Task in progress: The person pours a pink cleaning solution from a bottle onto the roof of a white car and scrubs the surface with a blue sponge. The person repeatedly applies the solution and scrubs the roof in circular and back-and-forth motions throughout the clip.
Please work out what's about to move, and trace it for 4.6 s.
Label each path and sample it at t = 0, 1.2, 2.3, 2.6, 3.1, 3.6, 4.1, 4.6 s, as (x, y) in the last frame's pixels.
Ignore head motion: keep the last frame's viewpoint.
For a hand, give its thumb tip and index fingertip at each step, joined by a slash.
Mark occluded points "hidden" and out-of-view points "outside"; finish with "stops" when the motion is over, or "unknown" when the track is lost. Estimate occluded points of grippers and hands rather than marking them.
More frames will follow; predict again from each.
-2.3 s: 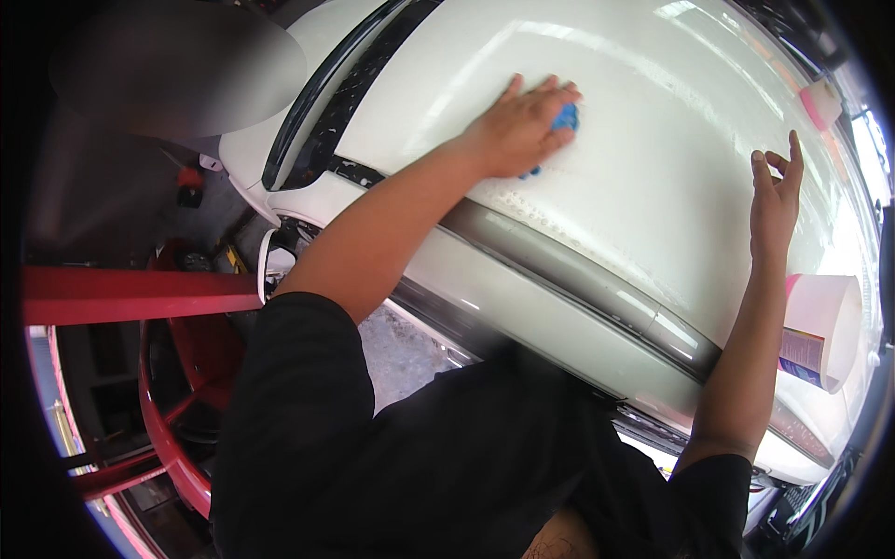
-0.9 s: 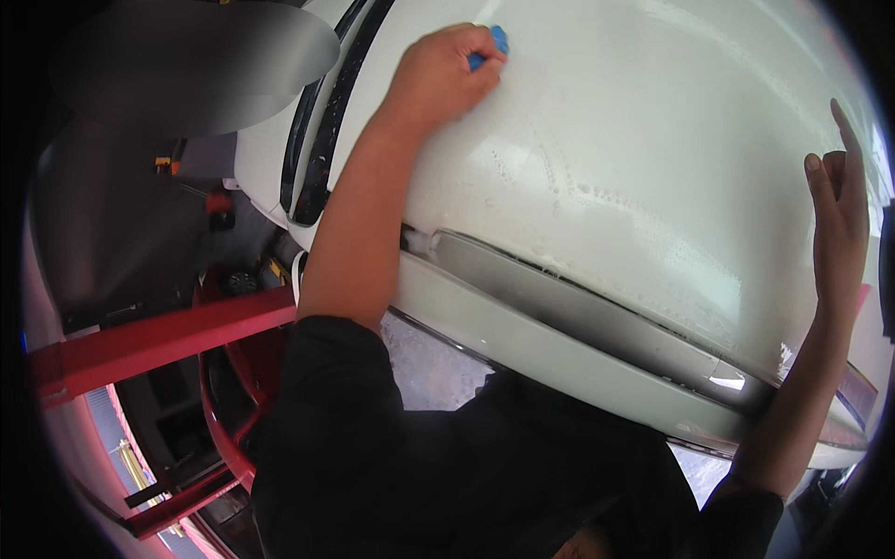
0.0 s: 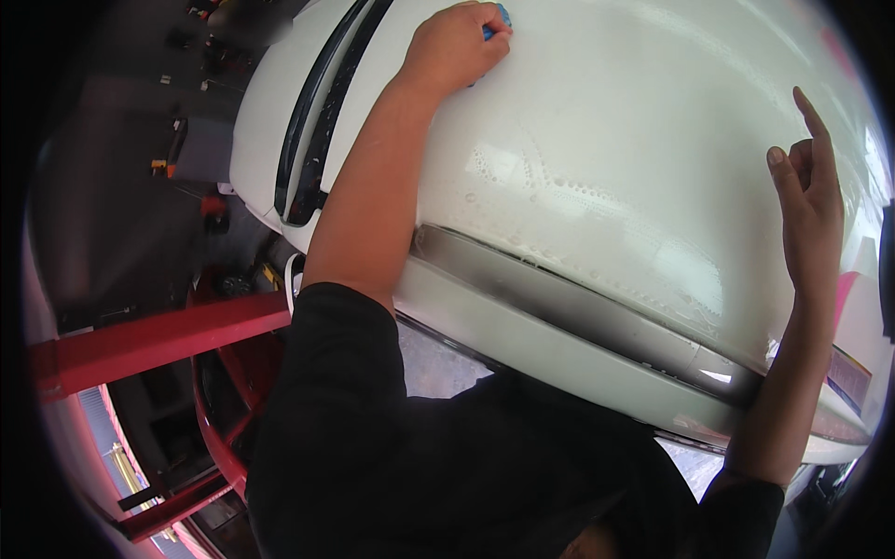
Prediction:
small blue sponge: (495, 24) (532, 66) (541, 8) (720, 176) (636, 15) outside (674, 19) (734, 94)
left hand: (511, 53)/(508, 49) (545, 69)/(533, 68) (552, 24)/(540, 9) (702, 170)/(719, 128) (641, 41)/(645, 21) (604, 8)/outside (684, 40)/(683, 14) (721, 99)/(760, 76)
right hand: (776, 151)/(793, 101) (772, 153)/(792, 99) (784, 151)/(808, 106) (783, 152)/(810, 109) (788, 146)/(816, 110) (791, 144)/(817, 105) (767, 131)/(802, 91) unknown

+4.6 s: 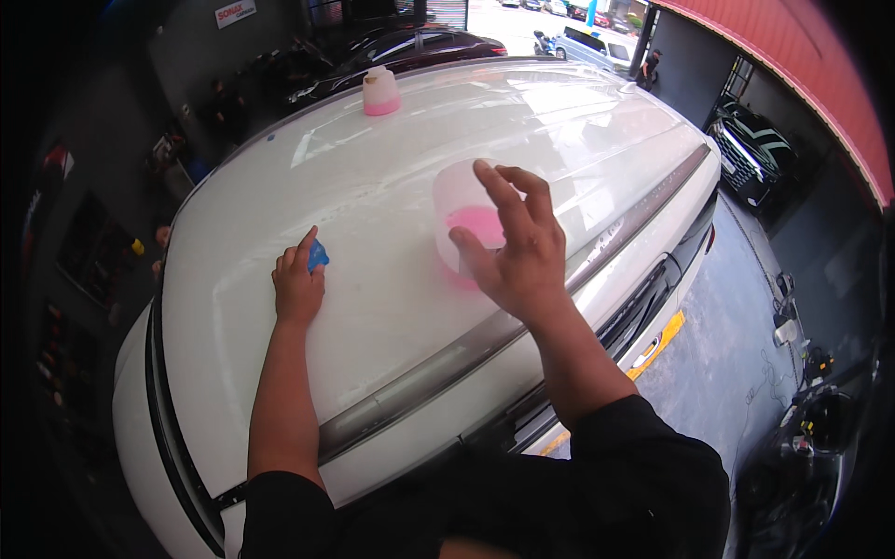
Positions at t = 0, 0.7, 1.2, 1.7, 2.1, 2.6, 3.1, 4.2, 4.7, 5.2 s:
small blue sponge: (316, 256) (314, 253) (315, 252) (315, 252) (249, 249) (324, 185) hidden (345, 172) (333, 180) (320, 188)
cut-open labeled plastic jug of pink solution: (475, 224) (476, 227) (488, 224) (501, 162) (503, 152) (509, 145) (500, 151) stops
left hand: (316, 266)/(315, 229) (314, 266)/(318, 228) (317, 265)/(318, 230) (321, 259)/(305, 228) (269, 248)/(259, 237) (338, 193)/(321, 181) (209, 261)/(197, 268) (350, 185)/(343, 172) (188, 296)/(179, 302) (335, 197)/(322, 183)
right hand: (456, 235)/(473, 173) (486, 217)/(535, 190) (494, 201)/(529, 163) (518, 127)/(557, 133) (516, 130)/(547, 138) (552, 137)/(569, 126) (570, 132)/(579, 109) (629, 199)/(635, 188) (643, 210)/(644, 198) (664, 214)/(659, 200)

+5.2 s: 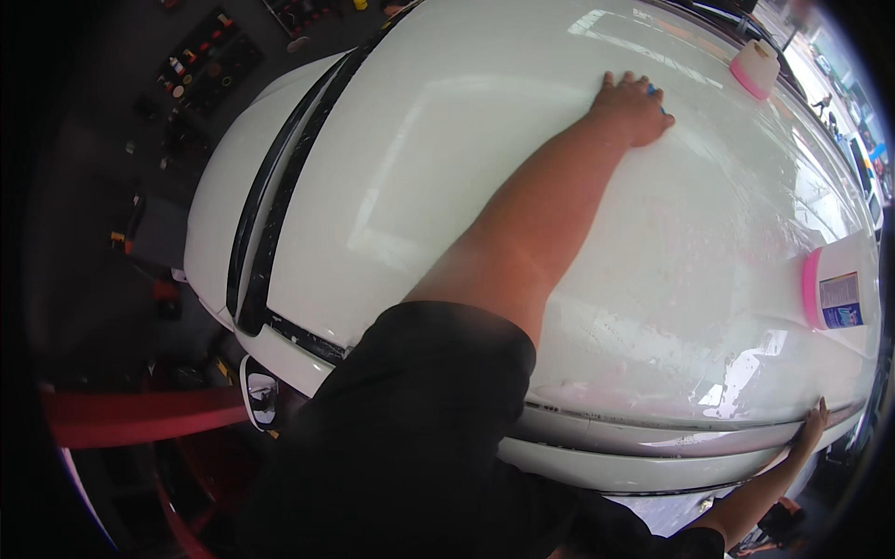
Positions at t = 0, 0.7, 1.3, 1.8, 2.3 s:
small blue sponge: (652, 95) (721, 160) (729, 195) (735, 227) (360, 136)
left hand: (665, 121)/(653, 91) (725, 198)/(717, 156) (315, 146)/(300, 149) (724, 249)/(727, 209) (371, 137)/(346, 99)
right hand: (813, 416)/(820, 401) (812, 399)/(822, 380) (811, 401)/(810, 392) (814, 394)/(820, 377) (812, 400)/(807, 397)

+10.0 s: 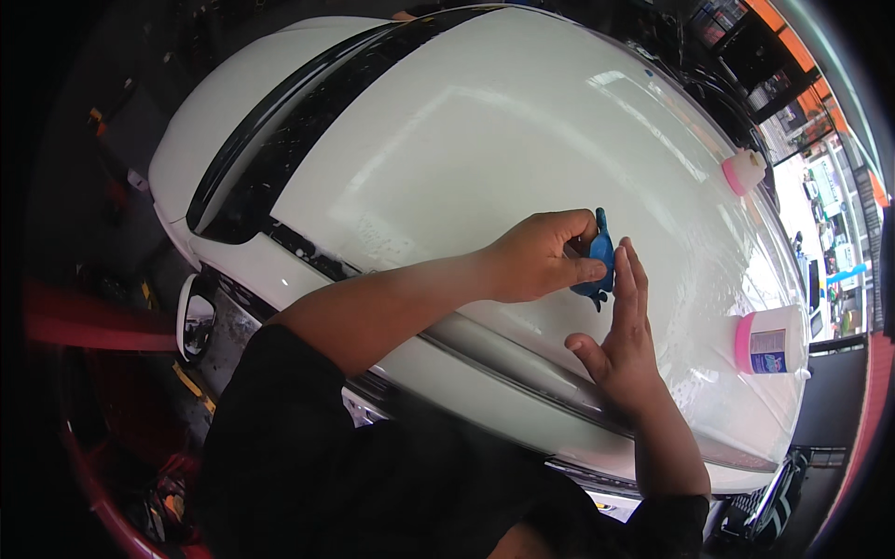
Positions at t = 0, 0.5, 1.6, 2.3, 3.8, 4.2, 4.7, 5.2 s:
small blue sponge: (597, 260) (495, 140) (502, 57) (474, 78) hidden hidden hidden hidden
left hand: (600, 267)/(590, 257) (514, 196)/(497, 180) (527, 141)/(509, 131) (517, 128)/(498, 116) (533, 142)/(518, 126) (518, 128)/(500, 112) (512, 121)/(489, 100) (508, 113)/(484, 91)
right hand: (577, 325)/(628, 254) (520, 147)/(513, 131) (491, 59)/(497, 58) (477, 71)/(475, 71) (485, 60)/(491, 61) (467, 55)/(470, 56) (459, 58)/(467, 57) (457, 64)/(463, 62)

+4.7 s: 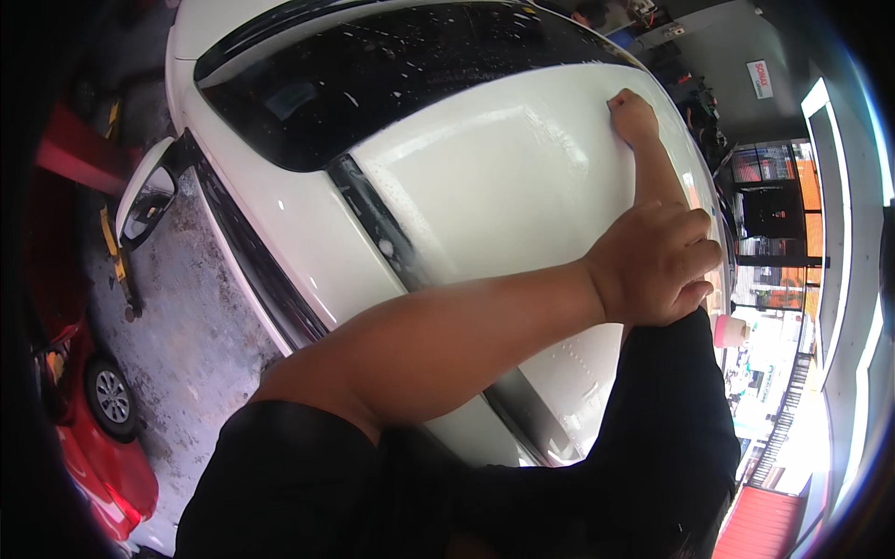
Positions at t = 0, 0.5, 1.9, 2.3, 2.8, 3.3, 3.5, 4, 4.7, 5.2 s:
small blue sponge: hidden hidden (587, 102) (493, 144) (547, 72) (555, 76) (402, 131) (550, 56) (555, 66) (615, 102)
left hand: (700, 283)/(708, 264) (699, 272)/(708, 249) (696, 263)/(706, 239) (702, 277)/(715, 256) (712, 250)/(729, 229) (712, 270)/(737, 248) (711, 271)/(741, 241) (734, 254)/(735, 178) (730, 340)/(753, 251) (724, 388)/(761, 305)
right hand: (603, 101)/(607, 103) (599, 106)/(602, 106) (592, 100)/(598, 102) (500, 135)/(506, 135) (556, 92)/(546, 78) (538, 91)/(544, 77) (425, 159)/(413, 121) (548, 74)/(557, 63) (553, 86)/(560, 74) (601, 106)/(602, 95)

